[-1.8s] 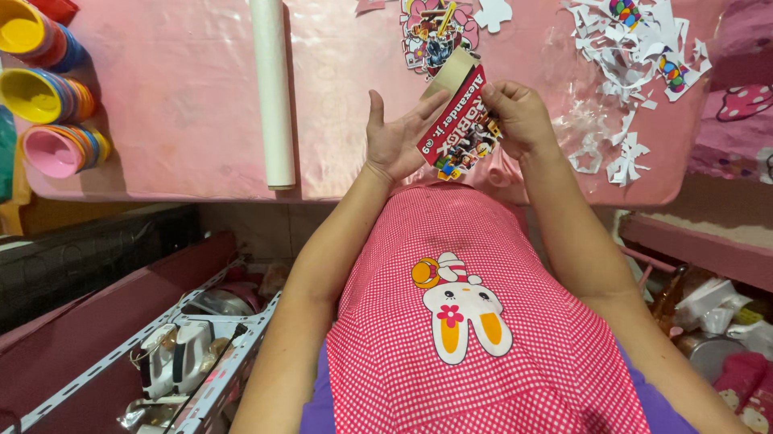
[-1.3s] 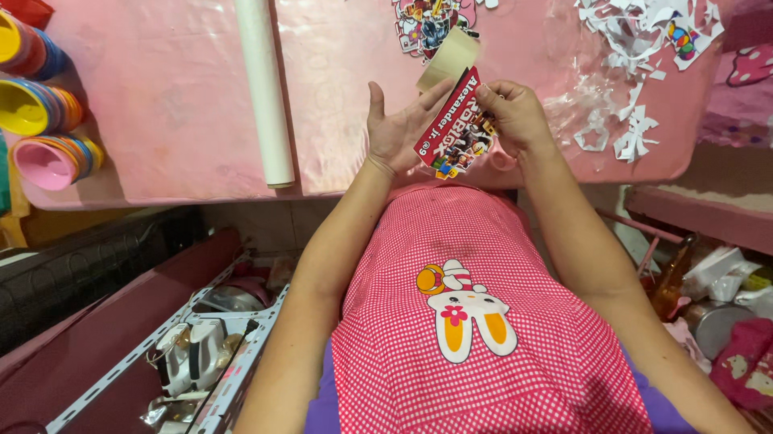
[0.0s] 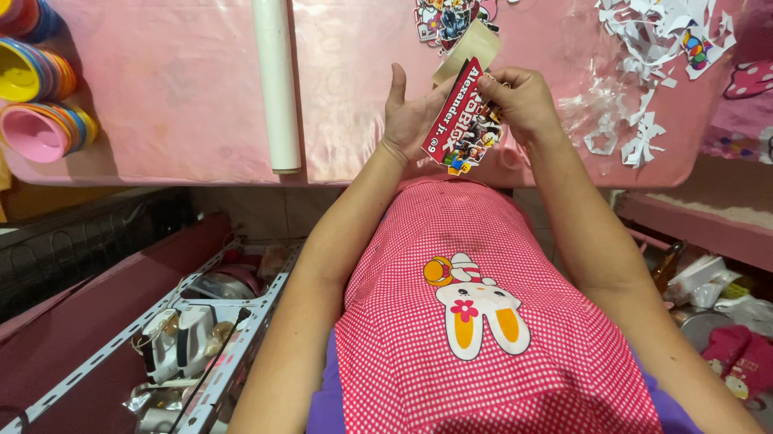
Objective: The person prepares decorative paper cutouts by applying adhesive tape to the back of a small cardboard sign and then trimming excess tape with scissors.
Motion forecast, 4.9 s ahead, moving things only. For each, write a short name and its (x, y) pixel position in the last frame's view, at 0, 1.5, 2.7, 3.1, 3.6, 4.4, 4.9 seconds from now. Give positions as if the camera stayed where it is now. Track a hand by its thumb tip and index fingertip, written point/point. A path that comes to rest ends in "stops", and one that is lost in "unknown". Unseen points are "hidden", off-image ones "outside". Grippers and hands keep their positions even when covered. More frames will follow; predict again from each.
red Roblox paper sign: (464, 123) (463, 122) (455, 129) (454, 133) (453, 135) (448, 134) (445, 132)
roll of clear tape: (467, 51) (473, 49) (467, 49) (468, 51) (466, 50) (463, 56) (449, 56)
left hand: (397, 66)/(478, 70) (440, 76)/(477, 80) (456, 88)/(459, 88) (460, 77)/(460, 88) (456, 80)/(452, 91) stops
right hand: (478, 78)/(481, 82) (469, 82)/(492, 85) (491, 42)/(502, 29) (486, 47)/(496, 32) (485, 45)/(500, 27) (466, 41)/(467, 36) (457, 56)/(452, 66)

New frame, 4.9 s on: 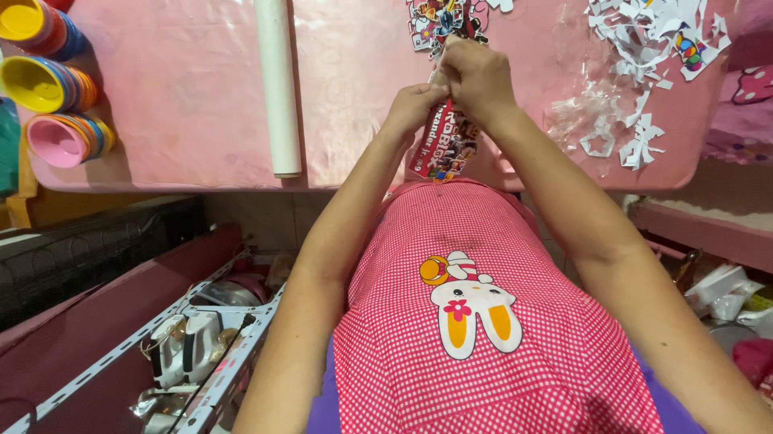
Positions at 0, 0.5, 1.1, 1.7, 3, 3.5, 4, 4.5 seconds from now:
pink-handled scissors: (504, 145) (504, 145) (504, 145) (504, 145) (504, 145) (504, 145) (504, 145) (517, 125)
left hand: (450, 90)/(448, 99) (453, 89)/(453, 94) (450, 91)/(452, 98) (451, 95)/(450, 101) (448, 92)/(448, 99) (444, 98)/(443, 105) (447, 103)/(453, 104) (457, 121)/(454, 104)
right hand: (452, 65)/(447, 74) (459, 53)/(458, 70) (460, 62)/(463, 41) (444, 62)/(444, 46) (452, 72)/(450, 25) (488, 52)/(477, 76) (471, 31)/(468, 50) (504, 166)/(522, 138)

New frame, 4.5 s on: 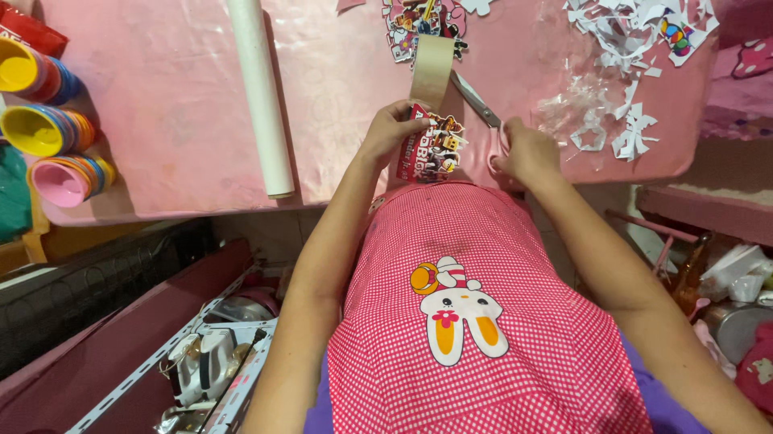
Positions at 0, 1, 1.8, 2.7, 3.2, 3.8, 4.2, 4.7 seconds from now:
red Roblox paper sign: (430, 145) (419, 147) (413, 153) (355, 117) (370, 119) (363, 112) (332, 108) (357, 117)
pink-handled scissors: (496, 124) (486, 126) (449, 121) (499, 102) stops
left hand: (437, 126)/(434, 109) (429, 129)/(424, 117) (428, 136)/(423, 122) (324, 104)/(322, 110) (338, 107)/(336, 111) (384, 127)/(379, 136) (357, 125)/(352, 134) (399, 145)/(388, 147)
right hand: (492, 165)/(507, 135) (525, 137)/(486, 125) (484, 126)/(449, 116) (480, 128)/(492, 117) (389, 153)/(395, 146) (392, 136)/(396, 139) (398, 136)/(393, 143) (400, 137)/(400, 128)

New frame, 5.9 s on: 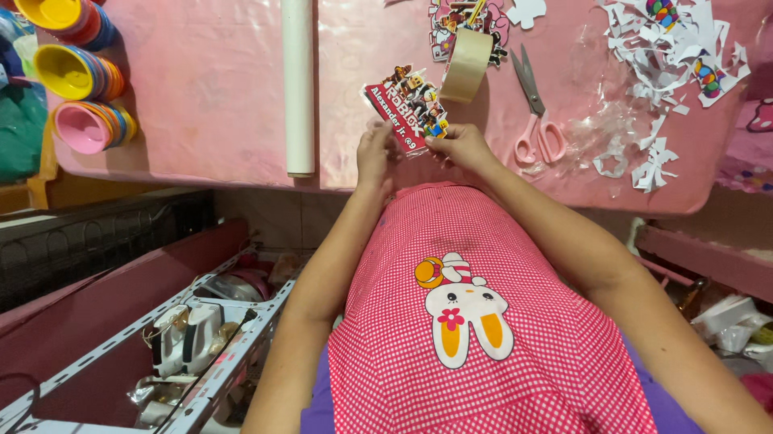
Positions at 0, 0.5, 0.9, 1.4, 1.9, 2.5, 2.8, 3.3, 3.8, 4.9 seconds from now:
red Roblox paper sign: (406, 110) (394, 115) (424, 128) (470, 138) (462, 125) (457, 130) (456, 129) (458, 127) (464, 131) (463, 135)
roll of clear tape: (466, 65) (466, 65) (464, 65) (462, 95) hidden hidden hidden hidden hidden hidden
left hand: (391, 120)/(384, 134) (394, 129)/(388, 123) (404, 127)/(403, 124) (454, 131)/(453, 128) (440, 122)/(440, 125) (435, 121)/(430, 134) (436, 120)/(432, 133) (438, 122)/(434, 138) (444, 125)/(441, 141) (446, 125)/(440, 143)
right hand: (426, 141)/(429, 145) (469, 112)/(469, 107) (465, 55)/(475, 63) (471, 70)/(476, 77) (514, 46)/(513, 52) (508, 40)/(509, 45) (509, 40)/(509, 46) (502, 40)/(504, 44) (509, 5)/(508, 14) (528, 4)/(529, 11)

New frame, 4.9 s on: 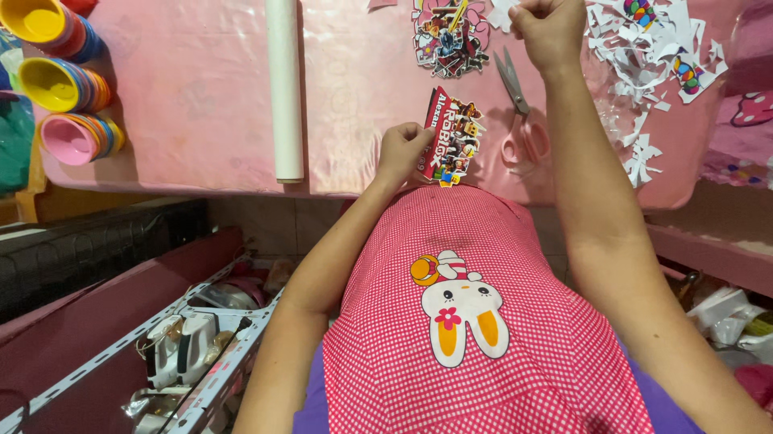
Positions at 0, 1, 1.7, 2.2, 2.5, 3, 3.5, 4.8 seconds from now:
red Roblox paper sign: (451, 136) (358, 74) (425, 142) (414, 128) (422, 129) (376, 67) (423, 46) (429, 44)
left hand: (433, 127)/(428, 145) (340, 82)/(347, 96) (420, 133)/(436, 141) (386, 124)/(387, 142) (398, 126)/(399, 144) (353, 74)/(361, 85) (392, 46)/(403, 46) (395, 45)/(407, 42)
right hand: (510, 6)/(511, 14) (491, 18)/(494, 23) (544, 0)/(543, 12) (524, 25)/(527, 34) outside/(535, 3) (501, 21)/(504, 23) (480, 17)/(484, 19) (471, 5)/(469, 8)

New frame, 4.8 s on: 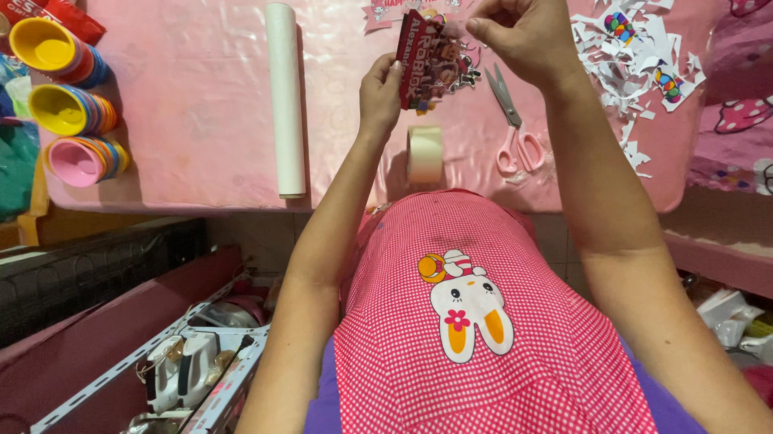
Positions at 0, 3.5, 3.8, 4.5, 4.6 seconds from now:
red Roblox paper sign: (430, 60) (435, 72) (435, 84) (437, 89) (438, 89)
left hand: (398, 62)/(409, 59) (403, 75)/(415, 73) (402, 83)/(413, 82) (409, 87)/(418, 87) (410, 89)/(419, 88)

